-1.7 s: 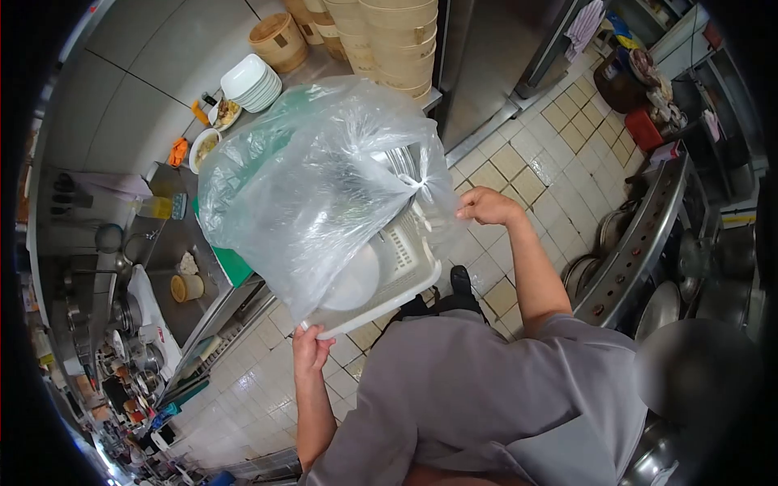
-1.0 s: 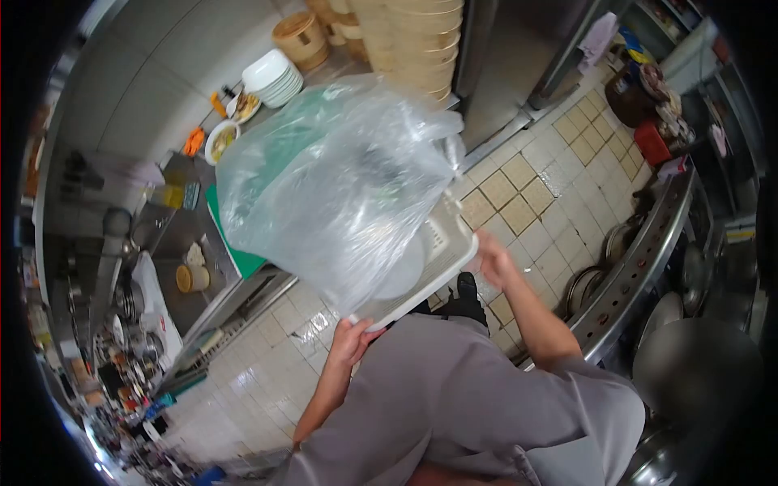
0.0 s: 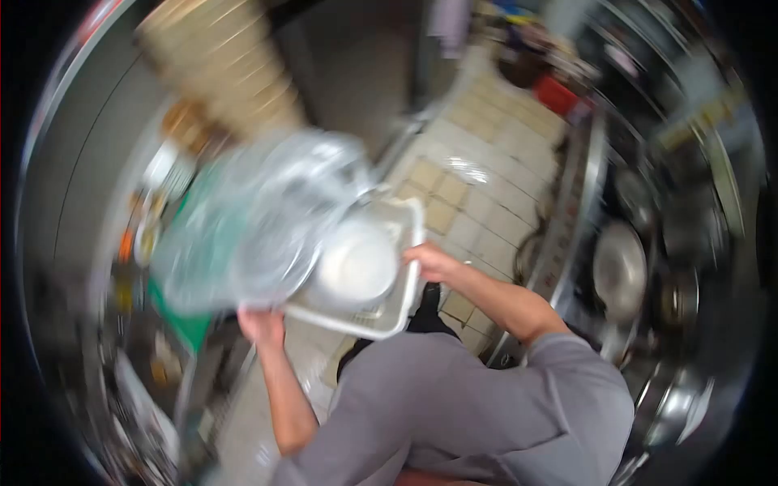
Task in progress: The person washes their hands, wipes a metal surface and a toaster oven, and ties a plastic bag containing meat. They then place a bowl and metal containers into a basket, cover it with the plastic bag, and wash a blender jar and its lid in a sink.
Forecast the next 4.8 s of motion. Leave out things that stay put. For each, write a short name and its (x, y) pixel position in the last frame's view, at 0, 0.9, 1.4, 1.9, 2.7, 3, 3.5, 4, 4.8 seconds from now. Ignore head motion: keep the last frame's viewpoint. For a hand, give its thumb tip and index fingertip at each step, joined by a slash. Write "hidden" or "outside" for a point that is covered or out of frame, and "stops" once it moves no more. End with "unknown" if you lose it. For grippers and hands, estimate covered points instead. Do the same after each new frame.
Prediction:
white plastic basket with bowl and metal containers: (338, 253) (538, 132) (596, 103) (620, 122) stops
large clear plastic bag: (261, 219) (515, 72) (602, 62) (638, 104) (649, 103) (651, 116) (656, 117) (656, 120) (658, 101)
left hand: (244, 298)/(253, 278) (477, 89)/(481, 95) (583, 51)/(581, 60) (636, 88)/(632, 96) (630, 85)/(625, 91) (636, 100)/(634, 100) (650, 109)/(656, 112) (657, 113)/(658, 114) (641, 84)/(642, 87)
right hand: (406, 258)/(400, 249) (574, 166)/(570, 156) (605, 130)/(607, 132) (610, 119)/(612, 128) (656, 115)/(654, 116) (665, 143)/(664, 147) (659, 153)/(658, 153) (649, 154)/(648, 155) (585, 125)/(581, 130)

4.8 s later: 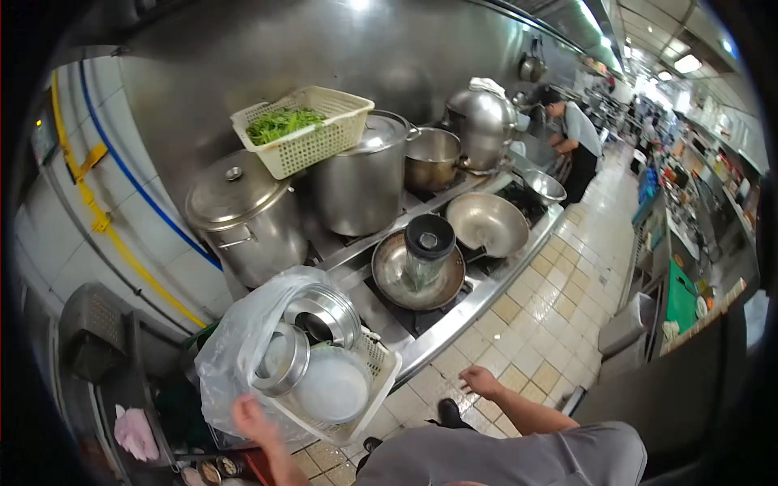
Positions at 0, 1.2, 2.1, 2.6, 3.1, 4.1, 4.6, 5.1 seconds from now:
clear blender jar: (424, 264) hidden (639, 205) (638, 216) (640, 216) (686, 226) (685, 253) (681, 261)
black blender lid: (429, 237) hidden (645, 189) (646, 203) (648, 204) (690, 223) (693, 252) (696, 253)

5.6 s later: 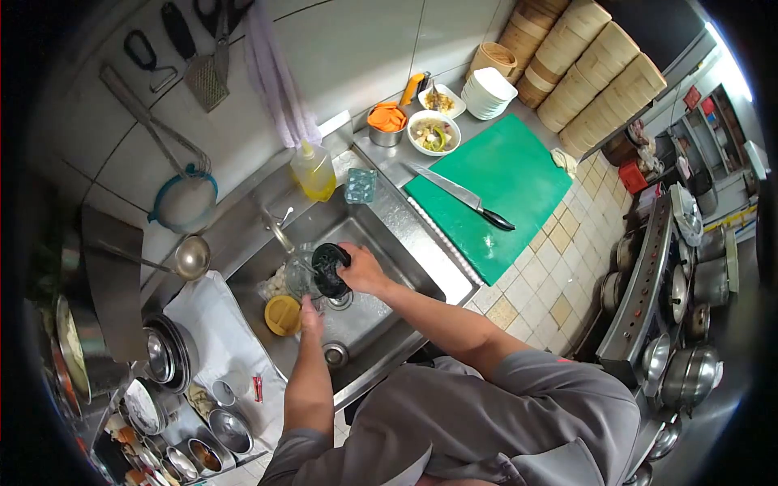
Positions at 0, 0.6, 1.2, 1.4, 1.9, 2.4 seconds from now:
clear blender jar: (303, 275) hidden hidden hidden hidden (291, 291)
black blender lid: (329, 270) (321, 281) (321, 283) (309, 277) (304, 279) (320, 267)
left hand: (312, 293)/(315, 294) (317, 266)/(301, 249) (314, 263)/(313, 249) (301, 269)/(288, 253) (293, 280)/(284, 264) (300, 256)/(295, 243)
right hand: (341, 269)/(340, 245) (338, 285)/(326, 265) (328, 269)/(315, 256) (305, 258)/(298, 250) (296, 263)/(298, 240) (329, 267)/(320, 262)

